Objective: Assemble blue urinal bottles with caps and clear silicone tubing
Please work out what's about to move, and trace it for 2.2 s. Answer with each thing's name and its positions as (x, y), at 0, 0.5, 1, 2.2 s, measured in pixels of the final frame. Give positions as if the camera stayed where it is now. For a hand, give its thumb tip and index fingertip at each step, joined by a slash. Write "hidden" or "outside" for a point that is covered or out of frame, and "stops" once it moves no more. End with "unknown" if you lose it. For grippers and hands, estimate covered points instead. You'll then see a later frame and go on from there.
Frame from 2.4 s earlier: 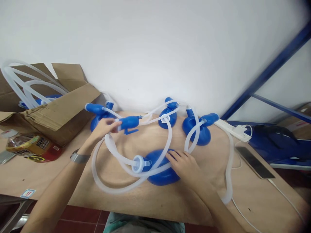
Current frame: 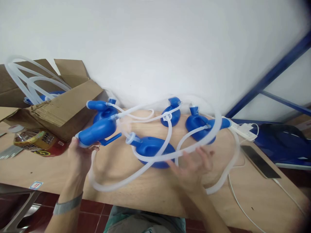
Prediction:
blue funnel receiver: (97, 132) (130, 152) (147, 142) hidden
clear tube with cap: (214, 113) (235, 152) (214, 136) (135, 170)
left hand: (79, 133)/(88, 133) (118, 157)/(112, 156) (151, 154)/(140, 147) unknown
right hand: (168, 156)/(181, 148) (159, 155)/(159, 144) (159, 156)/(159, 144) (183, 152)/(191, 152)

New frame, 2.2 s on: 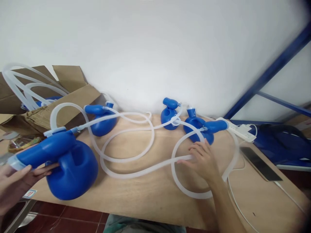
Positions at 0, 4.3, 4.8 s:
clear tube with cap: (131, 175) (121, 158) (121, 158)
blue urinal bottle: (198, 130) (210, 144) (199, 142)
blue funnel receiver: (216, 126) (235, 138) (226, 137)
clear tube with cap: (232, 163) (270, 202) (251, 176)
right hand: (180, 155)/(188, 155) (224, 142)/(220, 128) (189, 129)/(190, 126)

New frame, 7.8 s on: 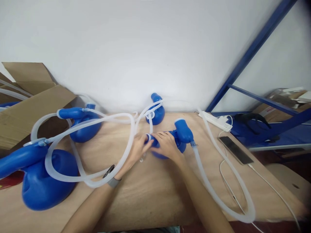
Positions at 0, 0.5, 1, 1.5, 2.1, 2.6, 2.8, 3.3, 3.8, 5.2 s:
blue urinal bottle: (167, 144) (165, 144) (164, 144) (168, 148) (161, 149) stops
blue funnel receiver: (184, 131) (180, 128) (181, 129) (175, 121) (179, 141) (176, 146) (173, 146) (174, 150) (176, 147) (151, 161)
clear tube with cap: (231, 168) (231, 168) (231, 168) (233, 169) (234, 170) (237, 174) (234, 173) (234, 172) (219, 161) (205, 143)
white plastic ring: (147, 138) (139, 138) (131, 138) (123, 138) stops
translucent funnel lid: (179, 120) (175, 118) (176, 119) (170, 112) (172, 123) (165, 130) (163, 129) (160, 133) (95, 120) (121, 150)
left hand: (152, 139)/(147, 142) (143, 132)/(137, 143) unknown
right hand: (149, 146)/(150, 135) (149, 148)/(150, 138) (175, 151)/(173, 147) (173, 126)/(179, 119) (178, 156)/(182, 133) (175, 161)/(180, 139) (175, 155)/(177, 139) (178, 158)/(176, 143) (181, 159)/(182, 143) (166, 152)/(161, 144)

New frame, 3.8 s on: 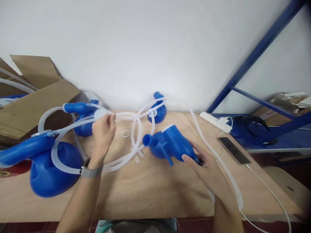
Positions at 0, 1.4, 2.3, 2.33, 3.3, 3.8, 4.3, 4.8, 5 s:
blue urinal bottle: (158, 146) (158, 146) (158, 146) (158, 146) (158, 146) (158, 146) (170, 155) (196, 162) (194, 162)
blue funnel receiver: (178, 144) (155, 155) (130, 154) (130, 154) (112, 146) (106, 143) (114, 143) (111, 144) (111, 144)
clear tube with cap: (219, 159) (208, 141) (194, 137) (194, 137) (196, 131) (201, 124) stops
translucent funnel lid: (101, 115) (124, 146) stops
left hand: (112, 116)/(114, 121) (125, 139)/(123, 141) (131, 157)/(122, 145) (131, 156)/(122, 145) unknown
right hand: (182, 155)/(183, 141) (169, 148)/(163, 141) (160, 145)/(155, 146) (161, 144)/(156, 146) (174, 146)/(187, 155) (175, 130)/(174, 123) (173, 150)/(173, 142) (192, 149)/(193, 139) (173, 123)/(169, 119)

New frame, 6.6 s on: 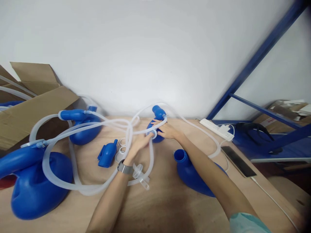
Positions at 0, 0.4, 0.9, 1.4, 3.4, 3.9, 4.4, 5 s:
blue urinal bottle: (156, 131) (160, 134) (162, 135) (161, 134) (163, 136) (164, 144) (160, 144) (152, 150)
blue funnel receiver: (159, 113) (163, 114) (162, 113) (163, 113) (170, 115) (183, 127) (178, 129) (169, 131)
clear tube with cap: (148, 172) (150, 176) (152, 176) (152, 177) (126, 216) stops
left hand: (154, 133)/(152, 138) (160, 129)/(160, 132) stops
right hand: (156, 131)/(150, 128) (155, 127)/(151, 123) (157, 125)/(151, 119) (156, 129)/(153, 132) (158, 129)/(154, 129) (164, 124)/(162, 121) unknown

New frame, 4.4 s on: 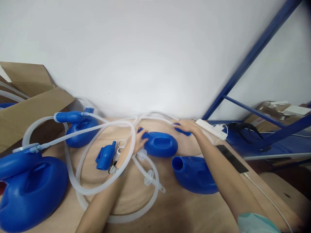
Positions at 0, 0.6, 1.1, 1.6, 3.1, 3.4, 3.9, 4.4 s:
blue urinal bottle: (160, 144) (154, 151) stops
blue funnel receiver: (176, 129) (168, 132) (172, 135) (177, 137) (149, 135) (147, 139) (140, 134) (139, 132)
left hand: (146, 138)/(148, 132) (152, 131)/(153, 138) (155, 132)/(153, 140) (158, 139)/(155, 133) (149, 142)/(154, 125) (146, 147)/(150, 131) (146, 141)/(144, 127) (142, 139)/(141, 124)

